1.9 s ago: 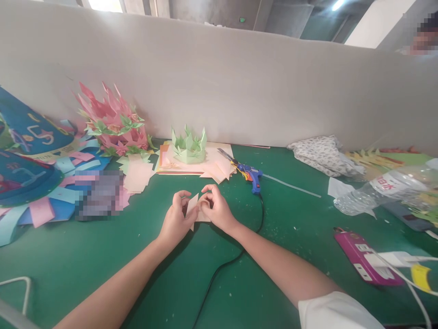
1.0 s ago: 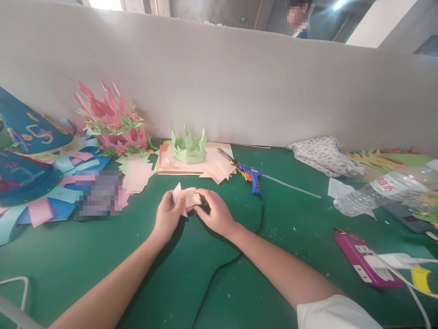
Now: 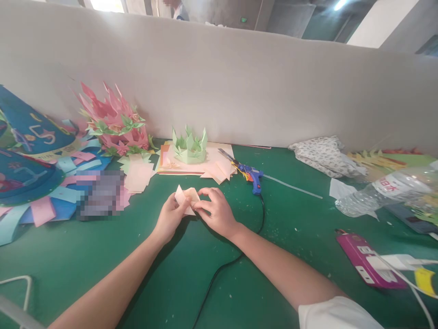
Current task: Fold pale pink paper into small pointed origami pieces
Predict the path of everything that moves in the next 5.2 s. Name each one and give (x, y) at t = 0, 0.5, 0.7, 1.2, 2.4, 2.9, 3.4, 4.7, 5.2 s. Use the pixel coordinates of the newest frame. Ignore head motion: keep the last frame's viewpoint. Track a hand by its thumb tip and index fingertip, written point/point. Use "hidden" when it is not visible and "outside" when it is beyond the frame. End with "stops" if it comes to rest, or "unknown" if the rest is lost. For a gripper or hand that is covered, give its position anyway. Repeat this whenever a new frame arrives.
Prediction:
pale pink folded paper: (188, 199) (188, 198) (188, 198) (189, 198) (198, 205) (191, 198) (190, 198) (193, 210) (196, 211)
left hand: (190, 197)/(190, 195) (193, 199)/(191, 190) (194, 199)/(191, 191) (192, 200)/(190, 193) (196, 207)/(191, 199) (192, 200)/(178, 193) (194, 202)/(191, 198) (192, 199)/(189, 194) (192, 198)/(191, 202)
right hand: (197, 206)/(193, 210) (198, 206)/(194, 211) (198, 206)/(194, 211) (198, 209)/(201, 194) (199, 209)/(199, 196) (202, 197)/(198, 196) (199, 202)/(199, 209) (197, 209)/(206, 220) (201, 206)/(210, 215)

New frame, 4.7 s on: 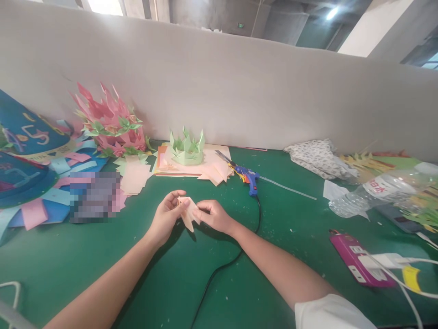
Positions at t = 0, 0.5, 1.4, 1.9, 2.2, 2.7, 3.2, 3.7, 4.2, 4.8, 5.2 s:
pale pink folded paper: (190, 212) (193, 213) (201, 215) (200, 221) (202, 223) (204, 213) (204, 218) (204, 213) (204, 214) (202, 214) (197, 216)
left hand: (189, 200)/(186, 196) (189, 200)/(188, 203) (195, 208)/(196, 205) (200, 213)/(200, 217) (202, 215)/(200, 218) (199, 209)/(199, 209) (200, 213)/(199, 214) (188, 223)/(201, 228) (197, 217)/(202, 219) (191, 215)/(198, 222) (190, 215)/(194, 216)
right hand: (194, 211)/(203, 221) (198, 208)/(206, 217) (206, 212)/(212, 218) (204, 216)/(209, 220) (205, 210)/(204, 216) (210, 204)/(207, 207) (209, 209)/(206, 211) (224, 206)/(215, 214) (210, 211)/(208, 216) (214, 206)/(204, 209) (204, 217)/(198, 216)

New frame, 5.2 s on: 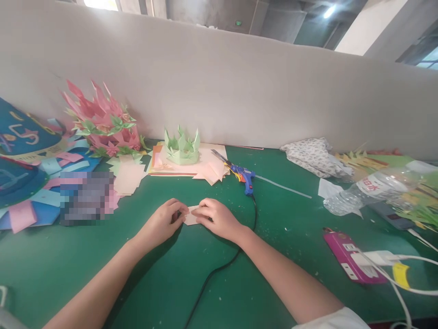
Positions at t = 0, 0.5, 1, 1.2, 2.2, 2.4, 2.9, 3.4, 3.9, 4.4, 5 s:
left hand: (184, 215)/(188, 216) (193, 223)/(193, 225) (190, 218)/(192, 223) (190, 216)/(189, 223) (189, 213)/(187, 219) (188, 213)/(188, 219) (186, 215)/(192, 220) (189, 217)/(190, 223) (189, 213)/(191, 212) (192, 214)/(193, 218) (192, 214)/(193, 218)
right hand: (198, 217)/(192, 216) (199, 224)/(198, 221) (202, 216)/(203, 221) (202, 214)/(204, 218) (204, 213)/(205, 215) (203, 214)/(205, 215) (207, 212)/(204, 214) (208, 213)/(197, 203) (201, 211)/(198, 207) (203, 207)/(199, 211) (200, 213)/(200, 216)

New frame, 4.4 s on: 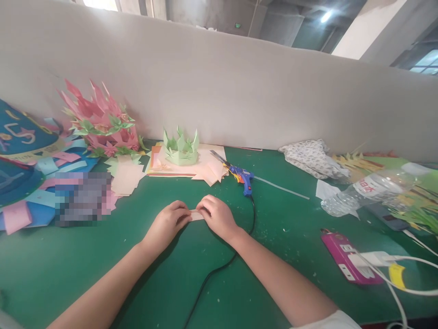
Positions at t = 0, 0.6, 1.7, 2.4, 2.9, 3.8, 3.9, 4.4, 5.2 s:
pale pink folded paper: (197, 215) (196, 216) (195, 216) (194, 215) (196, 215) (201, 211) (200, 208) (206, 204) (203, 210)
left hand: (191, 215)/(192, 219) (191, 214)/(191, 218) (188, 215)/(188, 223) (192, 217)/(187, 225) (192, 218)/(189, 223) (197, 212)/(199, 215) (197, 208)/(200, 214) (208, 203)/(204, 210) (201, 207)/(199, 216)
right hand: (202, 208)/(198, 212) (199, 213)/(199, 217) (199, 214)/(201, 219) (201, 218)/(197, 217) (201, 214)/(201, 218) (207, 207)/(201, 205) (207, 206)/(201, 201) (206, 206)/(204, 193) (204, 212)/(199, 203)

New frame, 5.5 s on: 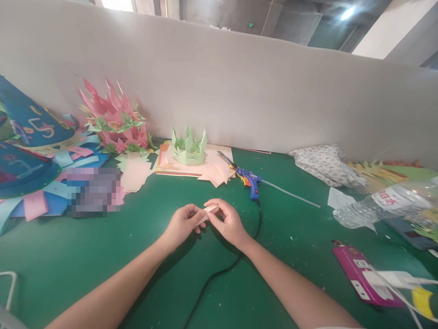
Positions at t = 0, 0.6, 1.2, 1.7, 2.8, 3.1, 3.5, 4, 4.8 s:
left hand: (207, 210)/(203, 218) (205, 208)/(202, 217) (208, 212)/(204, 219) (208, 213)/(205, 220) (211, 216)/(208, 219) (210, 217)/(206, 220) (207, 210)/(203, 212) (208, 212)/(209, 209) (208, 209)/(207, 207)
right hand: (209, 213)/(205, 206) (210, 214)/(207, 211) (210, 215)/(204, 213) (210, 216)/(207, 214) (212, 216)/(209, 215) (211, 217)/(208, 215) (209, 214)/(212, 210) (212, 215)/(209, 216) (210, 218)/(203, 215)

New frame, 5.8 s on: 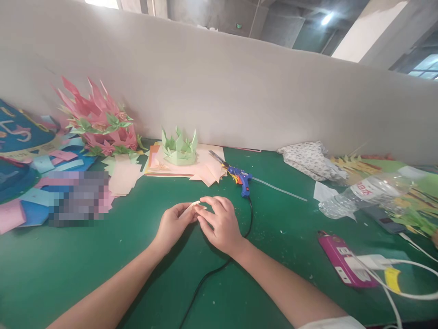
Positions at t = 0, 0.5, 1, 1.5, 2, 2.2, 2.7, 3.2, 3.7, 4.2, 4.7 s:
right hand: (202, 217)/(194, 208) (206, 212)/(197, 209) (203, 215)/(195, 211) (207, 212)/(202, 203) (201, 213)/(200, 214) (200, 213)/(200, 215) (201, 214)/(198, 216) (202, 214)/(200, 215) (202, 213)/(200, 213) (203, 212)/(205, 214) (203, 213)/(205, 215)

